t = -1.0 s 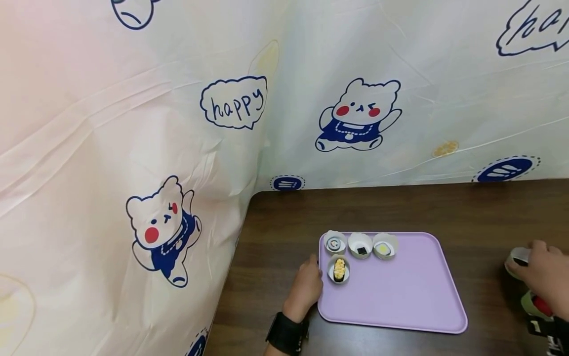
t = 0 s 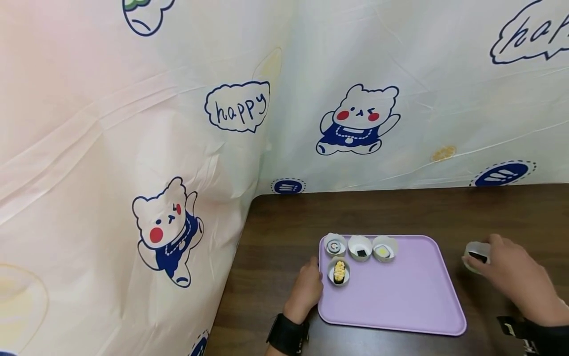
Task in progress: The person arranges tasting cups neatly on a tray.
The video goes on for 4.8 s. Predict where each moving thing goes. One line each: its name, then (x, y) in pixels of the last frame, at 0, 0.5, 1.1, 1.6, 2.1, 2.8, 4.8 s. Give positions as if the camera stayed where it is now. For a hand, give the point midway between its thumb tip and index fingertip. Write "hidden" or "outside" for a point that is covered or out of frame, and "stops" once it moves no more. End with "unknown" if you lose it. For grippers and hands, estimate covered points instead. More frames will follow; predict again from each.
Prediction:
tasting cup with seaweed-wrapped rice ball: (477, 257) (453, 257) (425, 259) (407, 264) (388, 269) (367, 272) (362, 275)
right hand: (474, 258) (447, 257) (415, 257) (398, 264) (377, 269) (358, 271) unknown

